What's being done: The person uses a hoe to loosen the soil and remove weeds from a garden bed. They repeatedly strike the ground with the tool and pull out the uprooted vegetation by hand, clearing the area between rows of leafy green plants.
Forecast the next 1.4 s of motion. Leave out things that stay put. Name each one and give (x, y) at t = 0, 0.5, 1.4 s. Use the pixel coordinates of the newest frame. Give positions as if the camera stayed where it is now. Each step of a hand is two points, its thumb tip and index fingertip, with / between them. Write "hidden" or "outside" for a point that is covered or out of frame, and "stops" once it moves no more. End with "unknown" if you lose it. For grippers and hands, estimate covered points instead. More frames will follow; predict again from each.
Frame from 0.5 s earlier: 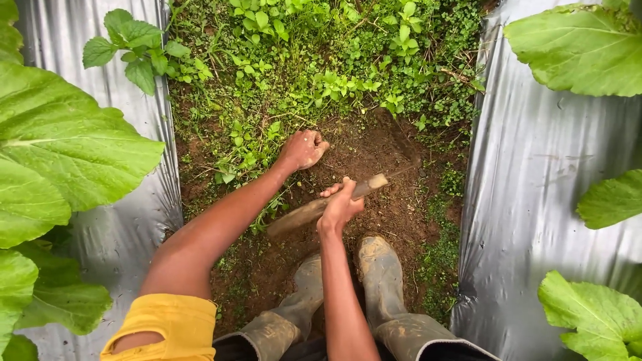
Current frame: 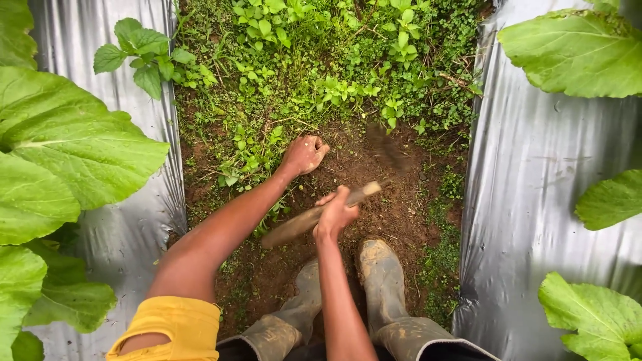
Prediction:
wooden-handled hoe: (331, 209) (317, 220) (322, 219)
left hand: (327, 148)/(319, 159) (325, 152)/(318, 159) (313, 162)/(310, 167)
right hand: (338, 187)/(337, 192) (327, 196)/(325, 200) (333, 197)/(332, 200)

